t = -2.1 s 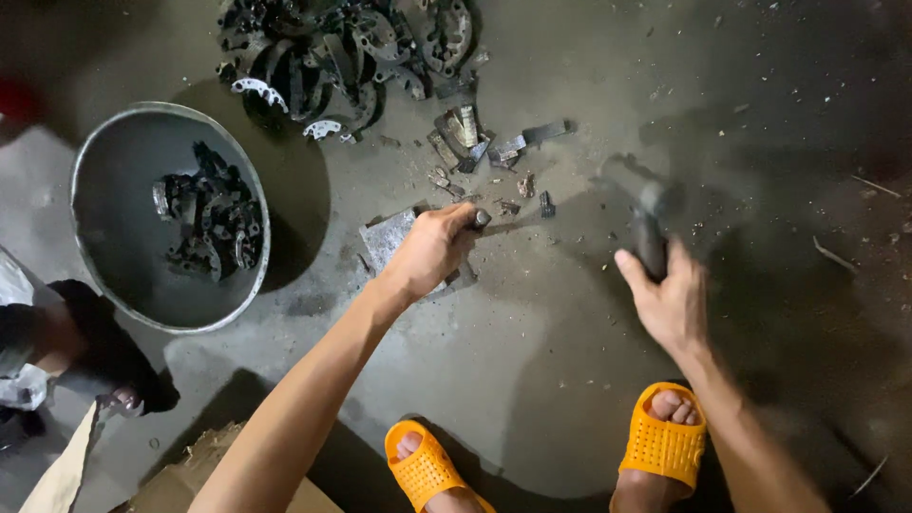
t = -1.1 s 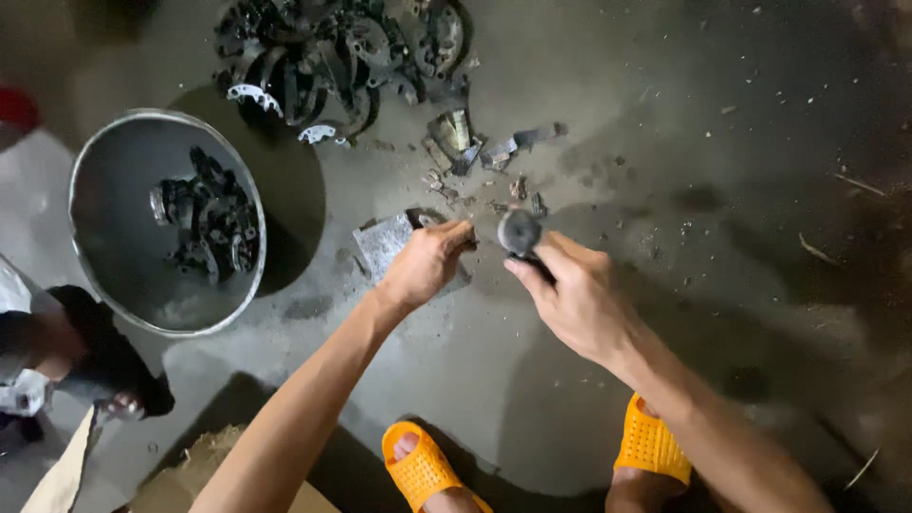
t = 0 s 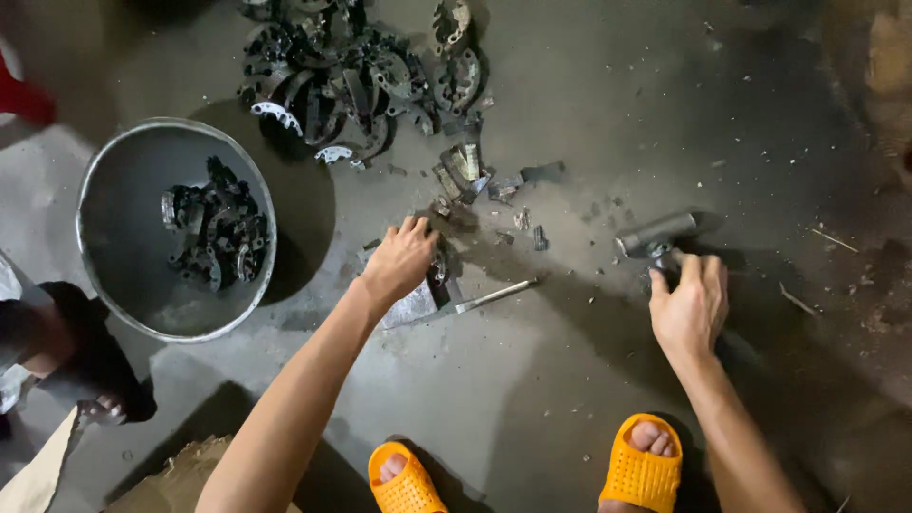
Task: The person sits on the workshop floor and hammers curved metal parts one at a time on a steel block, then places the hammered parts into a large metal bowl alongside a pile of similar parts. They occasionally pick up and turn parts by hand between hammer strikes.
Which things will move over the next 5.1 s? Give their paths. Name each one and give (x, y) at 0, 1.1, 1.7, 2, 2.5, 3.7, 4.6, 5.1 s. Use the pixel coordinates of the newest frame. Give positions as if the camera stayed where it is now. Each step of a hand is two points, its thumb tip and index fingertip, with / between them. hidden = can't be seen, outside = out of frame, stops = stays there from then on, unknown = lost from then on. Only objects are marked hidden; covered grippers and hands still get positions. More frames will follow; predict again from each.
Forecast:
metal hammer: (661, 254) (667, 217) (658, 254) (670, 242) (687, 234) (690, 237) (686, 228) (678, 230)
curved metal brake shoe: (435, 256) (490, 365) (479, 510) (451, 510) (421, 502) (377, 503) hidden hidden
left hand: (422, 255)/(429, 241) (485, 367)/(466, 347) (473, 478)/(448, 474) (452, 474)/(420, 474) (429, 476)/(394, 464) (358, 471)/(356, 458) (369, 181)/(364, 164) (371, 172)/(375, 165)
right hand: (652, 278)/(674, 260) (652, 239)/(684, 230) (646, 257)/(679, 259) (655, 256)/(691, 250) (672, 245)/(705, 243) (675, 242)/(709, 243) (671, 232)/(705, 235) (663, 241)/(699, 240)

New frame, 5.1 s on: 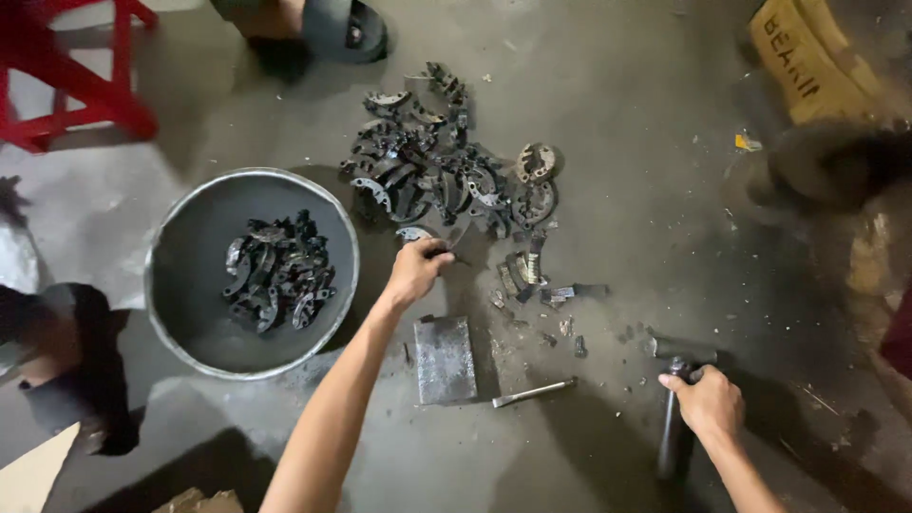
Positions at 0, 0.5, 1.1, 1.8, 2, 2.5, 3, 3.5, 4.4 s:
metal hammer: (678, 373) (672, 373) (673, 373) (603, 356) (482, 358) (435, 336) (477, 346) (488, 346) (495, 337)
curved metal brake shoe: (450, 239) (310, 254) hidden hidden hidden hidden hidden hidden hidden
curved metal brake shoe: hidden hidden (458, 209) (427, 360) (442, 366) (439, 371) (442, 369) (437, 360) (437, 349)
left hand: (447, 258)/(449, 252) (347, 285)/(338, 264) (474, 237)/(466, 228) (437, 364)/(428, 349) (442, 369)/(432, 365) (443, 372)/(428, 378) (445, 377)/(426, 380) (441, 385)/(435, 376) (447, 376)/(434, 378)
right hand: (667, 380)/(694, 387) (660, 381)/(686, 389) (657, 387)/(686, 394) (593, 388)/(599, 358) (509, 392)/(505, 343) (457, 372)/(455, 329) (470, 376)/(483, 357) (491, 376)/(493, 335) (490, 368)/(495, 331)

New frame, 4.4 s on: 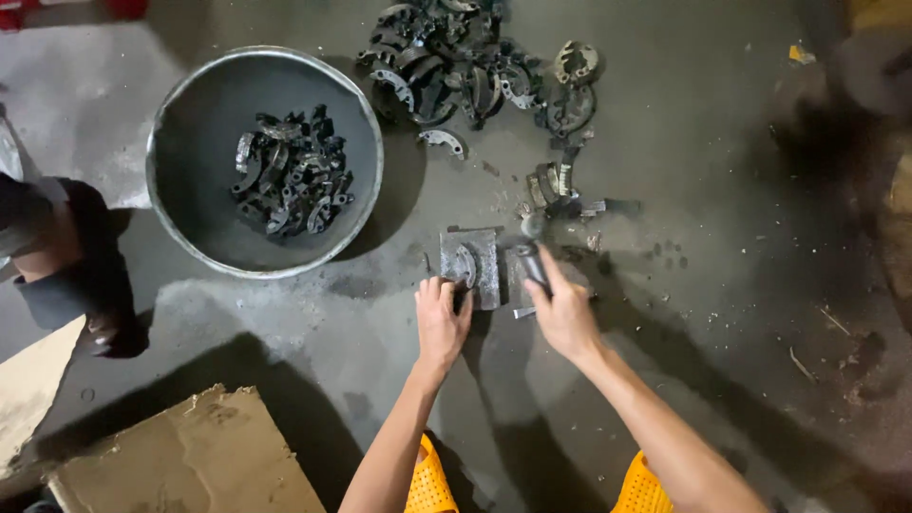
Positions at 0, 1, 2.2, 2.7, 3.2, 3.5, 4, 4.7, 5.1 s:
metal hammer: (533, 254) (686, 273) (686, 273) (723, 326) (733, 311) (742, 306) (721, 289) (721, 294) (667, 313)
steel chisel: (527, 311) hidden (548, 250) (553, 269) (558, 275) (559, 276) (549, 284) (529, 273) (534, 254)
curved metal brake shoe: (466, 266) (542, 303) (625, 302) stops
left hand: (474, 294)/(461, 296) (538, 341)/(526, 312) (547, 274)/(554, 266) (547, 283)/(552, 279) (546, 286)/(552, 282) (547, 282)/(548, 279) (529, 291)/(535, 289) (511, 283)/(514, 283) (520, 271)/(524, 267)
right hand: (522, 287)/(529, 250) (533, 308)/(540, 292) (654, 309)/(684, 289) (652, 329)/(656, 337) (655, 324)/(648, 339) (655, 314)/(649, 319) (635, 305)/(632, 294) (626, 302)/(624, 294) (606, 328)/(601, 324)

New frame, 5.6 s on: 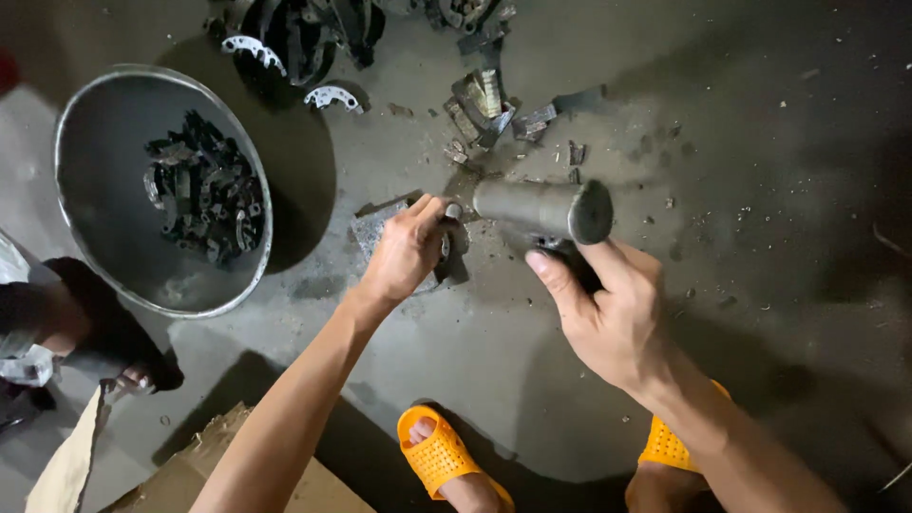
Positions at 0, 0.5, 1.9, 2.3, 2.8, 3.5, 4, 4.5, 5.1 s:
metal hammer: (553, 231) (489, 221) (774, 368) (774, 368) (774, 368) (640, 301) (185, 409) (300, 341) (214, 374)
steel chisel: (449, 212) (454, 214) (577, 255) stops
steel block: (393, 245) (393, 245) hidden (360, 267) (438, 241) (436, 224) stops
curved metal brake shoe: (443, 248) (443, 248) (341, 336) (352, 383) (426, 383) (446, 232) (448, 243) (447, 239) (453, 237)
left hand: (444, 222)/(448, 223) (447, 236)/(456, 228) (339, 365)/(347, 320) (346, 410)/(353, 354) (403, 416)/(403, 297) (449, 246)/(429, 229) (448, 249)/(433, 254) (449, 249)/(433, 257) (450, 245)/(435, 249)
right hand: (529, 250)/(534, 240) (496, 236)/(508, 240) (391, 287)/(399, 248) (361, 294)/(355, 242) (475, 258)/(480, 190) (700, 219)/(720, 192) (462, 258)/(478, 244) (488, 253)/(511, 245) (464, 254)/(488, 239)

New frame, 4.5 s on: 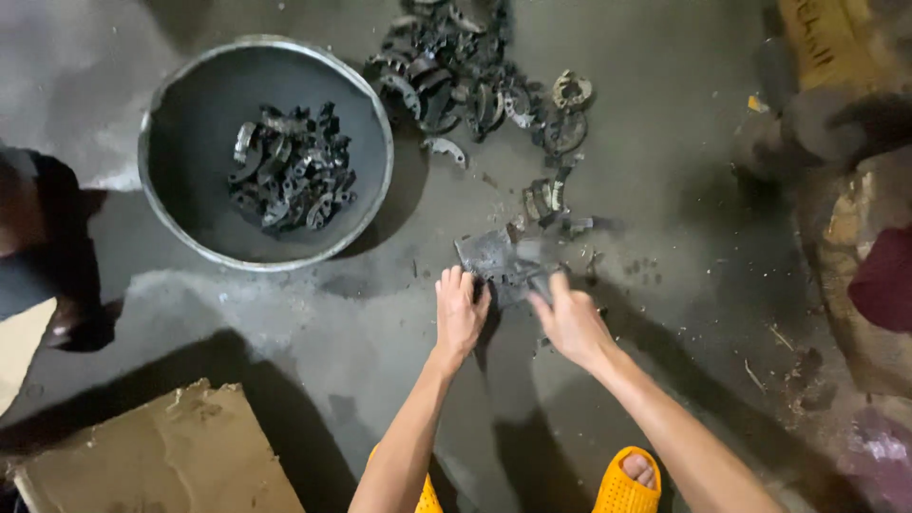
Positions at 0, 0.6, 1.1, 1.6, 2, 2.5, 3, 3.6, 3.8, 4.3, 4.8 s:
metal hammer: (536, 271) (559, 249) (552, 231) (568, 237) (558, 243) (570, 246) (577, 252) (619, 288) (658, 309) (655, 325) (611, 333)
curved metal brake shoe: (489, 282) (493, 283) (495, 278) (494, 279) (490, 274) (487, 278) (486, 284) (483, 289) (499, 309) (487, 303) (485, 291)
left hand: (487, 290)/(475, 291) (487, 288)/(476, 286) (491, 291)/(481, 286) (487, 290)/(477, 281) (484, 288)/(472, 286) (479, 293)/(466, 292) (476, 292)/(463, 293) (482, 301)/(467, 295) (489, 324)/(467, 315) (485, 317)/(472, 315) (486, 326)/(479, 306)
right hand: (539, 296)/(553, 298) (542, 286)/(557, 283) (540, 271)/(553, 261) (553, 276)/(572, 287) (543, 287)/(557, 285) (552, 287)/(566, 289) (558, 285)/(571, 281) (603, 315)/(612, 318) (640, 332)/(649, 340) (642, 355)/(664, 346) (591, 346)/(600, 346)

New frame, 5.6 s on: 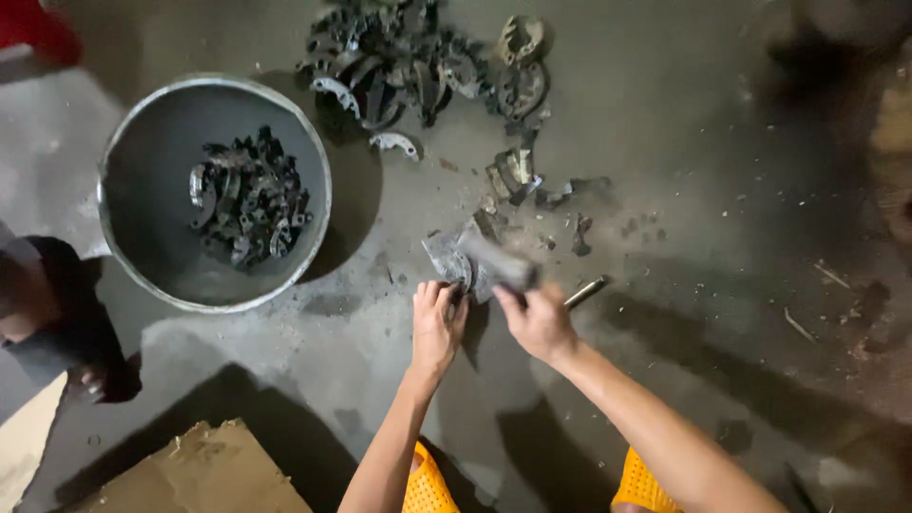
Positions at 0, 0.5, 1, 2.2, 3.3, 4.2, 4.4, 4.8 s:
metal hammer: (502, 268) (657, 231) (675, 238) (675, 238) (667, 238) (633, 178) (588, 165) (561, 175)
steel chisel: (581, 295) (581, 295) hidden (594, 287) (514, 202) (518, 198) (516, 199) (512, 212)
steel block: (459, 259) (459, 259) (479, 262) (477, 274) stops
curved metal brake shoe: (459, 271) (463, 296) (544, 273) hidden (543, 225) stops
left hand: (469, 298)/(463, 291) (473, 318)/(472, 310) (494, 325)/(468, 257) (563, 276)/(563, 261) (507, 218)/(516, 214) (507, 221)/(514, 211) (505, 219)/(512, 211) (508, 232)/(512, 225)
right hand: (485, 288)/(499, 284) (651, 267)/(665, 235) (517, 291)/(530, 276) (593, 292)/(604, 292) (667, 278)/(689, 264) (631, 204)/(638, 173) (594, 186)/(594, 153) (583, 192)/(584, 172)

